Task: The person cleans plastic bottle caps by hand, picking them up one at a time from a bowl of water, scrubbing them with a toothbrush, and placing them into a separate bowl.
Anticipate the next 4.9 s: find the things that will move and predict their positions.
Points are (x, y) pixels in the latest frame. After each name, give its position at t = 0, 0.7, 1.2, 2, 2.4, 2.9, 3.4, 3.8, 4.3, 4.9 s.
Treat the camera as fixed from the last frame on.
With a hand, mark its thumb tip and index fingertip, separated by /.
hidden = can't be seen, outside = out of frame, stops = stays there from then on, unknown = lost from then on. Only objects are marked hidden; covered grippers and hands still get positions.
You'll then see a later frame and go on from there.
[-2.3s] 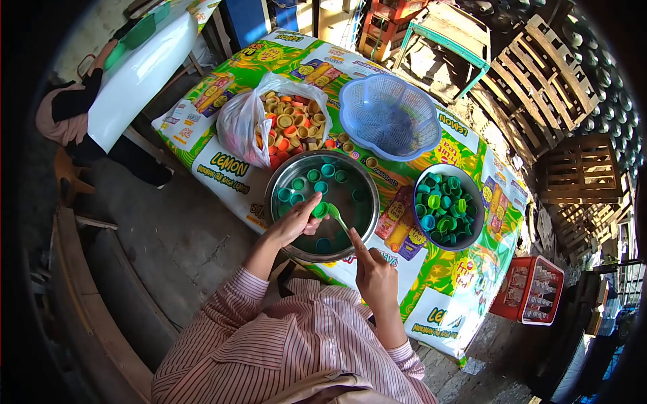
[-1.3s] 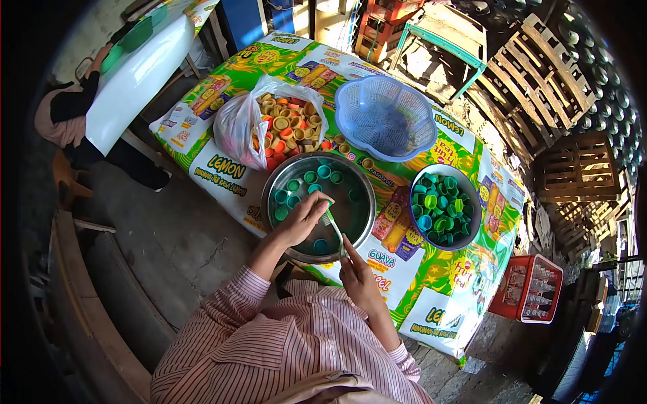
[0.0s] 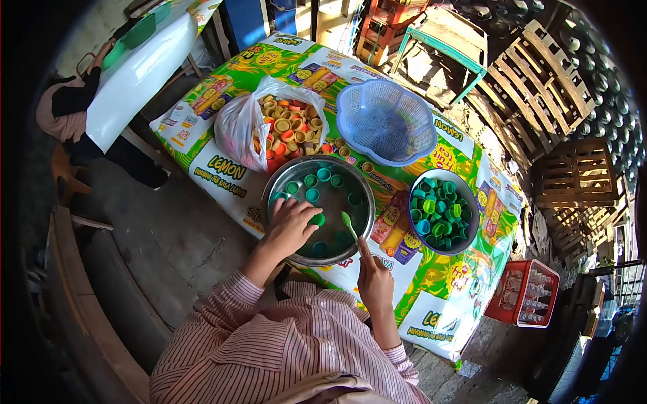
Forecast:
green and white toothbrush: (354, 234) (384, 238) (371, 236) (494, 257) (442, 250) (433, 251) (415, 245) (392, 242) (392, 244) (349, 233)
bright green bottle cap: (316, 218) (332, 210) (350, 253) hidden hidden hidden hidden hidden hidden hidden
dark green bottle cap: hidden hidden hidden hidden hidden hidden (315, 182) (328, 179) (324, 197) (331, 206)
left hand: (316, 226)/(320, 208) (315, 214)/(339, 189) (344, 248)/(353, 235) (322, 234)/(324, 218) (338, 244)/(347, 228) (333, 193)/(334, 188) (316, 180)/(321, 169) (331, 190)/(328, 174) (324, 208)/(328, 189) (330, 219)/(333, 193)
right hand: (365, 263)/(364, 239) (366, 261)/(378, 242) (344, 263)/(358, 243) (464, 265)/(487, 263) (413, 268)/(434, 254) (405, 271)/(427, 251) (390, 267)/(406, 251) (369, 268)/(386, 247) (368, 269)/(384, 251) (357, 266)/(362, 238)

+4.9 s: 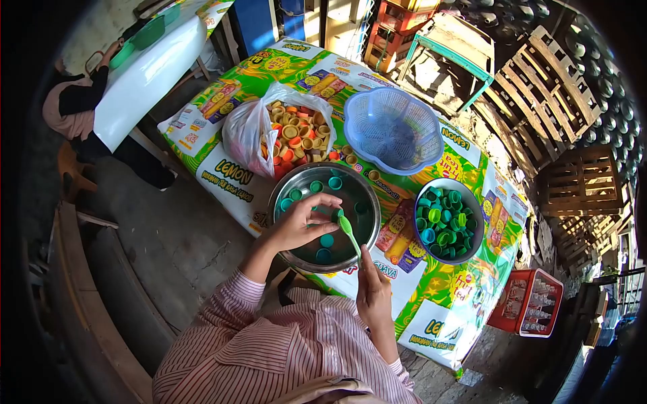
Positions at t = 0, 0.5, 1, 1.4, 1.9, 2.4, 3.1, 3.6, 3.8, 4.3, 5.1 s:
left hand: (336, 227)/(339, 201) (328, 227)/(338, 213) (325, 224)/(335, 209) (327, 228)/(333, 210) (326, 226)/(333, 218) (322, 215)/(332, 207) (325, 220)/(336, 209) (326, 231)/(328, 212) (326, 232)/(326, 213) (327, 225)/(334, 211) (335, 228)/(340, 213)
right hand: (361, 274)/(367, 246) (355, 267)/(363, 236) (359, 266)/(369, 238) (351, 272)/(355, 242) (358, 268)/(361, 239) (358, 269)/(364, 238) (353, 271)/(357, 241) (355, 270)/(358, 243) (351, 272)/(353, 246) (360, 269)/(362, 242) (358, 267)/(346, 251)

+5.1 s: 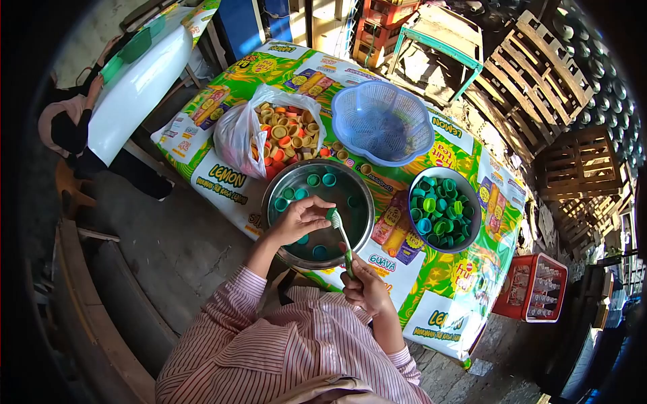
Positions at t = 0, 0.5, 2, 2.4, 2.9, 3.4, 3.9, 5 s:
green and white toothbrush: (345, 240) (349, 239) (368, 241) (363, 232) (462, 175) (412, 234) (412, 247) (381, 235)
dark green bottle cap: (331, 214) (323, 228) (311, 221) (334, 252) hidden hidden hidden hidden
teal bottle cap: (354, 201) (354, 201) (354, 201) (354, 201) (354, 201) (349, 204) (344, 207) (338, 212)
left hand: (328, 223)/(332, 208) (321, 209)/(324, 227) (312, 227)/(310, 213) (338, 264)/(343, 240) (317, 244)/(317, 220) (344, 215)/(348, 201) (345, 216)/(345, 202) (340, 227)/(346, 207)
right hand: (354, 261)/(340, 246) (376, 258)/(362, 234) (363, 267)/(370, 251) (343, 256)/(345, 253) (454, 192)/(461, 188) (394, 253)/(400, 243) (392, 266)/(397, 255) (363, 261)/(373, 243)

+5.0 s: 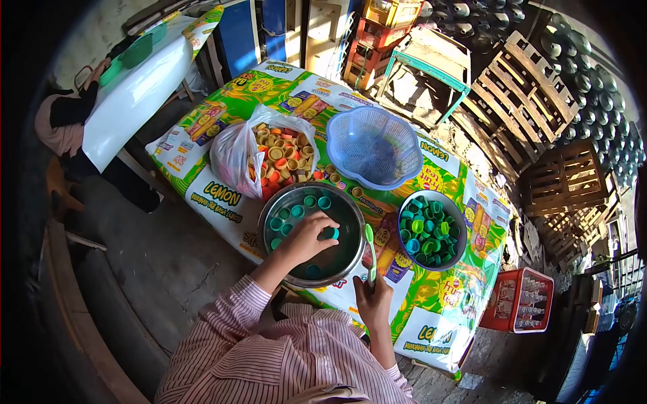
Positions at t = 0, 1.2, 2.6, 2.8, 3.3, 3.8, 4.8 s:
green and white toothbrush: (373, 255) (338, 253) (340, 258) (340, 263) (338, 257) (354, 254) (356, 258)
teal bottle cap: (333, 233) (331, 224) (332, 230) (330, 235) (329, 232) (322, 223) (322, 232)
left hand: (334, 247)/(340, 228) (328, 228)/(334, 218) (326, 239)/(334, 224) (323, 245)/(332, 229) (321, 239)/(329, 225) (320, 228)/(324, 215) (321, 241)/(325, 227)
right hand: (356, 280)/(366, 262) (336, 282)/(339, 258) (347, 280)/(336, 264) (353, 281)/(334, 268) (340, 285)/(336, 264) (360, 280)/(365, 256) (361, 284)/(368, 263)

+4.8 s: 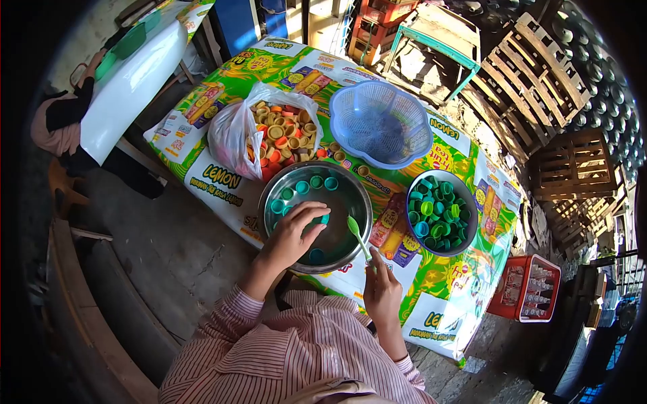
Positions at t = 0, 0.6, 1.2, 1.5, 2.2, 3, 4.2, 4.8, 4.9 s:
green and white toothbrush: (362, 243) (334, 225) (466, 194) (429, 210) (398, 250) (393, 246) (350, 235) (357, 236) (361, 231)
teal bottle cap: (323, 218) (323, 239) hidden hidden hidden hidden hidden hidden hidden
blue bottle cap: (316, 256) (316, 256) (316, 256) (316, 256) (324, 239) (325, 222) (324, 226) (334, 229) (338, 232)
left hand: (323, 226)/(328, 211) (313, 233)/(317, 208) (288, 234)/(291, 209) (280, 232)/(283, 210) (318, 246)/(330, 234) (330, 233)/(335, 207) (329, 234)/(303, 182) (333, 238)/(329, 214) (334, 240)/(335, 220)
right hand: (367, 270)/(374, 249) (318, 254)/(335, 227) (437, 211)/(454, 204) (398, 226)/(424, 212) (375, 261)/(390, 246) (373, 269)/(383, 252) (364, 264)/(359, 236) (368, 263)/(365, 237) (372, 258)/(371, 231)

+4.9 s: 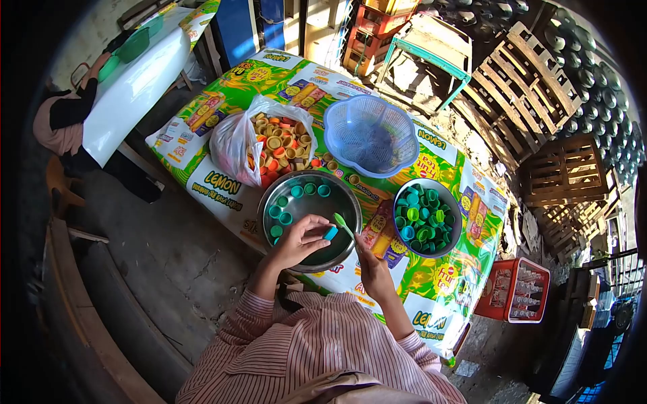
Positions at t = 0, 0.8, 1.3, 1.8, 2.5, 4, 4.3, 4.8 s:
green and white toothbrush: (351, 233) (352, 229) (336, 234) (349, 228) (338, 236) (362, 232) (353, 238) (356, 239)
blue bottle cap: (331, 233) (323, 219) (321, 221) (321, 218) (326, 211) (306, 223) (306, 217) (321, 227)
left hand: (327, 241)/(328, 223) (313, 219)/(323, 212) (310, 216)/(317, 217) (311, 218)/(322, 207) (321, 220)/(323, 203) (297, 203)/(315, 219) (291, 201)/(315, 209) (323, 234)/(322, 219)
right hand: (361, 258)/(360, 233) (354, 260)/(356, 232) (342, 261)/(341, 236) (354, 253)/(357, 228) (346, 257)/(339, 238) (370, 261)/(370, 234) (363, 266)/(362, 239) (363, 267)/(368, 239)

